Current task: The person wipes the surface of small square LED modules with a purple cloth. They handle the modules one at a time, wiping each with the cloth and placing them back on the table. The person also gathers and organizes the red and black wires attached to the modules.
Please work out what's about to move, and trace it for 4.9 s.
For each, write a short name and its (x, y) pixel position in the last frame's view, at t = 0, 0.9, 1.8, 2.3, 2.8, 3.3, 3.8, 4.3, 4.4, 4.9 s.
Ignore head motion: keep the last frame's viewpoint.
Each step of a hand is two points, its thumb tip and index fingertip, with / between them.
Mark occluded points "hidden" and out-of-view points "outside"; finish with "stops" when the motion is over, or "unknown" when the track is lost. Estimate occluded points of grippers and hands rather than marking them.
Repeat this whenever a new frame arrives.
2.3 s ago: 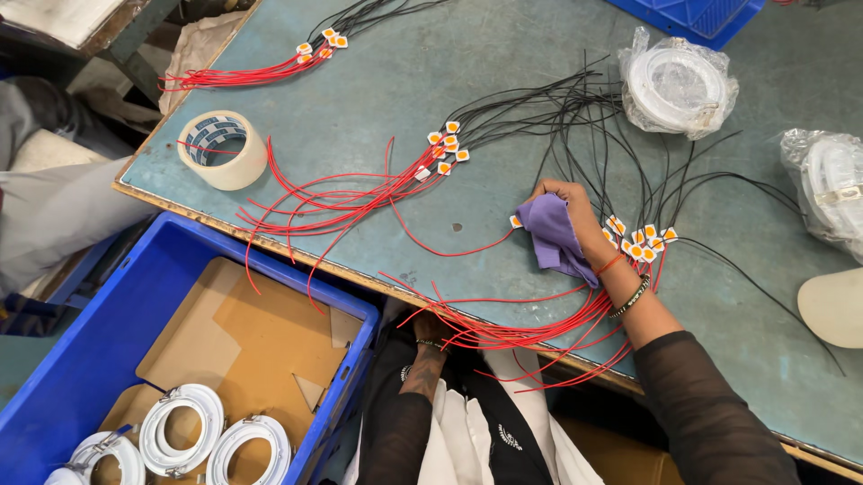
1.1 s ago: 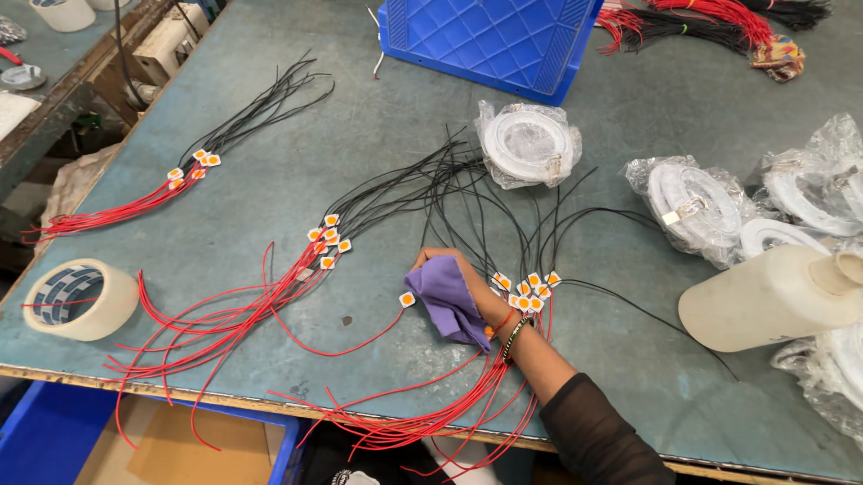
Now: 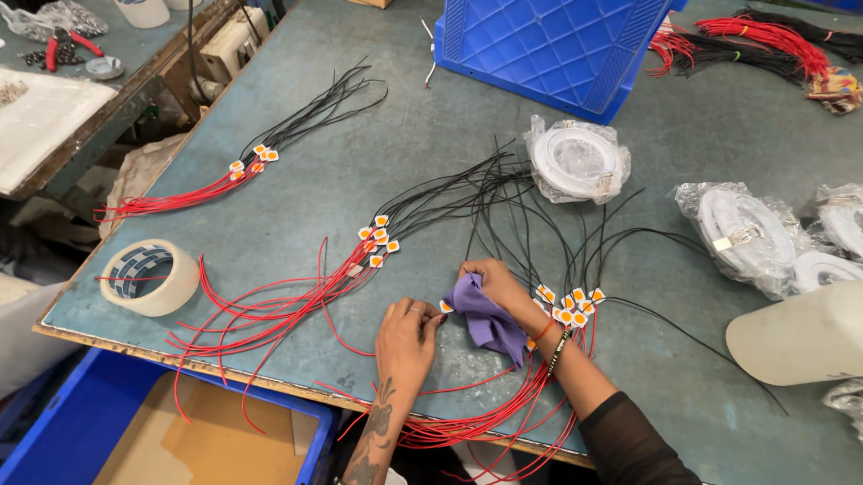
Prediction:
purple cloth: (487, 318) (493, 317) (499, 303) (495, 307) (498, 305) (520, 305) (510, 307) (508, 309) stops
square LED module with red and black wires: (445, 306) (444, 304) (476, 322) stops
square LED module with red and black wires: (392, 247) (392, 247) (392, 247) (392, 247) (417, 258) (446, 293) (466, 304) stops
left hand: (440, 317)/(433, 317) (438, 314)/(433, 316) (447, 316)/(445, 314) (381, 260)/(375, 257) (402, 276)/(398, 273) (430, 315)/(432, 311) (445, 336)/(453, 316) (446, 334)/(459, 313) stops
right hand: (461, 294)/(468, 290) (466, 296)/(473, 296) (466, 291)/(473, 289) (463, 293)/(467, 289) (465, 290)/(472, 290) (482, 298)/(485, 295) (477, 295)/(476, 291) stops

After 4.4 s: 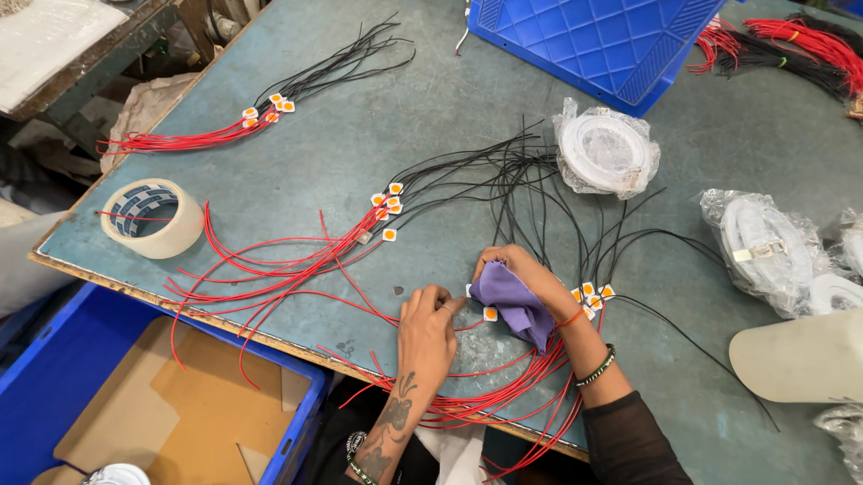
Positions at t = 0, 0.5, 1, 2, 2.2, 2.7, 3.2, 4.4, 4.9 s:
square LED module with red and black wires: (390, 234) (390, 234) (390, 234) (390, 234) (390, 234) (390, 234) (390, 234) (457, 281) (458, 280)
left hand: (447, 319)/(465, 299) (448, 319)/(467, 302) (448, 316)/(466, 298) (448, 319)/(467, 301) (451, 318)/(468, 301) (449, 317)/(469, 299) (449, 316)/(469, 298) (440, 288)/(437, 284) (447, 289)/(444, 284)
right hand: (485, 287)/(479, 281) (484, 284)/(482, 282) (490, 292)/(487, 288) (489, 282)/(490, 278) (493, 276)/(493, 278) (495, 284)/(492, 280) (492, 284)/(490, 286) (480, 266)/(470, 264) (478, 267)/(471, 268)

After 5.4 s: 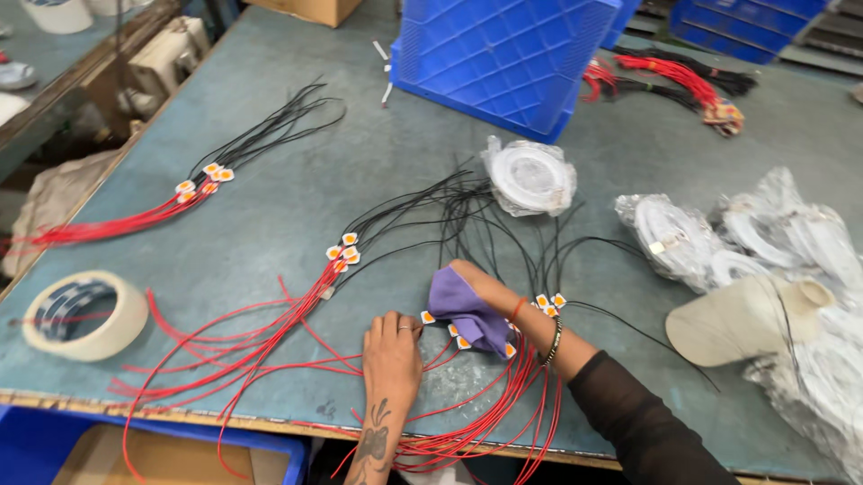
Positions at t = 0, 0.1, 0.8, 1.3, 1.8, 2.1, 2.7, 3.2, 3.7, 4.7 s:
left hand: (416, 333)/(415, 327) (416, 333)/(414, 327) (420, 324)/(417, 320) (419, 324)/(416, 319) (418, 323)/(415, 318) (418, 320)/(414, 317) (418, 320)/(415, 318) (414, 325)/(412, 321) (413, 328)/(412, 324) (299, 293)/(306, 286)
right hand: (447, 294)/(451, 284) (448, 292)/(448, 281) (440, 299)/(445, 296) (442, 302)/(444, 299) (438, 296)/(442, 296) (439, 299)/(448, 296) (441, 307)/(453, 304) (442, 305)/(451, 303) (439, 295)/(451, 293) (430, 294)/(441, 290)

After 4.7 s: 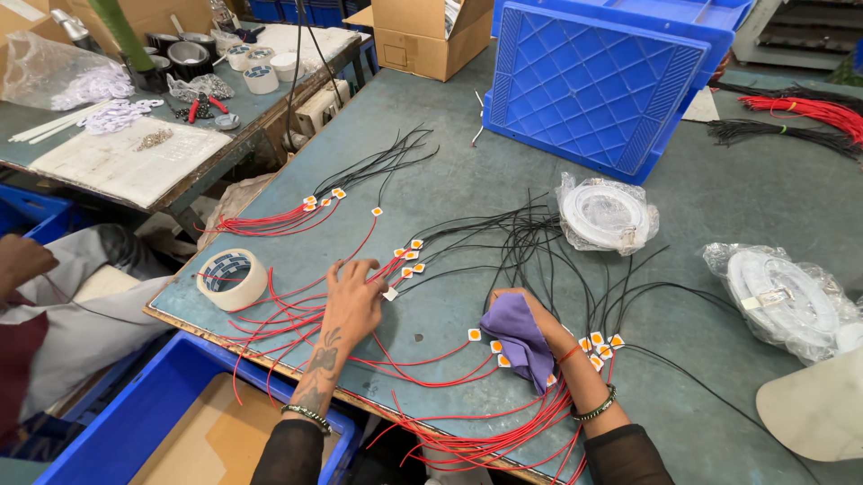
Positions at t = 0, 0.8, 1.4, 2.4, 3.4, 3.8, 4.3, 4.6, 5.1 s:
purple cloth: (519, 335) (518, 335) (518, 334) (517, 334) (518, 335) (518, 335) (516, 318) (488, 321) (497, 324)
square LED module with red and black wires: (418, 268) (418, 268) (418, 268) (418, 268) (427, 268) (441, 313) (449, 318) (452, 320) (456, 322)
left hand: (374, 297)/(381, 292) (369, 297)/(380, 288) (367, 289)/(373, 288) (378, 292)/(379, 287) (421, 285)/(423, 276) (425, 335)/(433, 322) (429, 345)/(443, 323) (432, 346)/(445, 320) (436, 348)/(446, 323)
right hand: (490, 319)/(501, 318) (489, 319)/(501, 318) (490, 317)/(501, 316) (489, 317)/(499, 317) (488, 316)/(498, 317) (489, 316)/(499, 317) (482, 297)/(486, 296) (459, 307)/(467, 306) (469, 319)/(477, 314)

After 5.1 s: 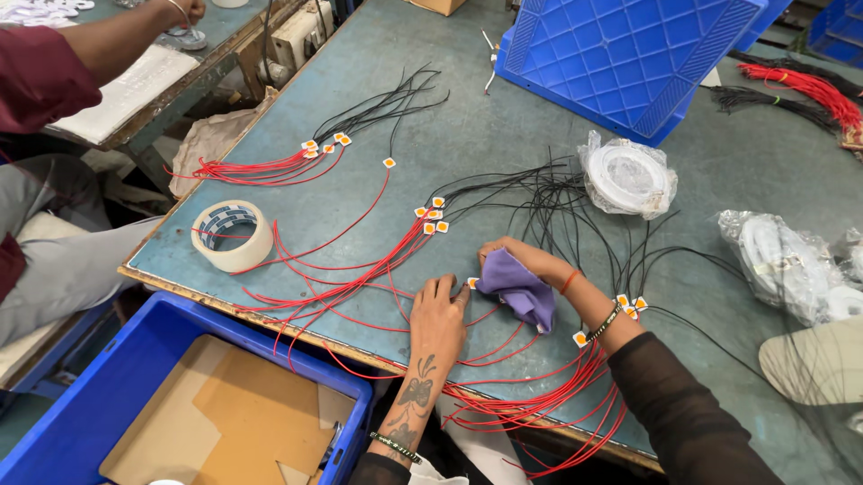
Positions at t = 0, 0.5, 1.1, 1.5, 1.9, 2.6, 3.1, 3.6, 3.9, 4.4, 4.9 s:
purple cloth: (516, 286) (509, 282) (498, 278) (509, 276) (509, 279) (506, 284) (505, 277) (509, 280) (508, 283) (504, 279) (510, 274)
right hand: (488, 280)/(494, 275) (481, 275)/(488, 274) (478, 268)/(482, 266) (485, 270)/(486, 268) (485, 266)/(487, 267) (486, 273)/(495, 269) (485, 265)/(481, 255) (482, 279)/(489, 276) (481, 279)/(490, 276) (482, 267)/(478, 254) (485, 269)/(480, 259)

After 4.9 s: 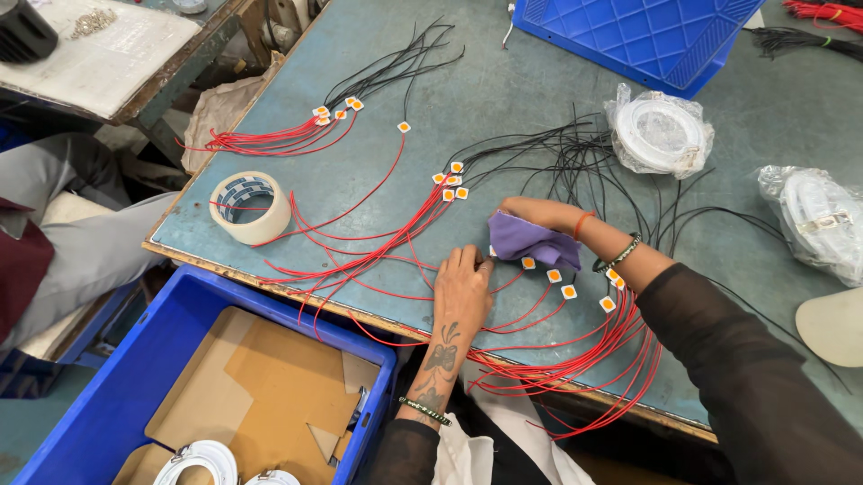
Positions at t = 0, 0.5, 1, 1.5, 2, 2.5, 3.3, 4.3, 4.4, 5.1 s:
purple cloth: (531, 240) (535, 228) (531, 245) (542, 234) (534, 239) (532, 243) (644, 239) (646, 257) (635, 256) (608, 238)
left hand: (480, 281)/(490, 261) (479, 283)/(488, 262) (479, 283)/(488, 262) (479, 280)/(489, 260) (479, 278)/(487, 259) (480, 278)/(488, 259) (468, 270)/(472, 253) (548, 251)/(540, 246) (586, 258)/(567, 252) (570, 285)/(582, 273)
right hand: (505, 235)/(499, 225) (510, 228)/(514, 219) (508, 239)/(514, 233) (511, 232)/(516, 229) (507, 233)/(517, 230) (507, 230)/(517, 230) (617, 209)/(597, 198) (620, 226)/(617, 238) (603, 227)/(607, 233) (599, 230)/(625, 220)

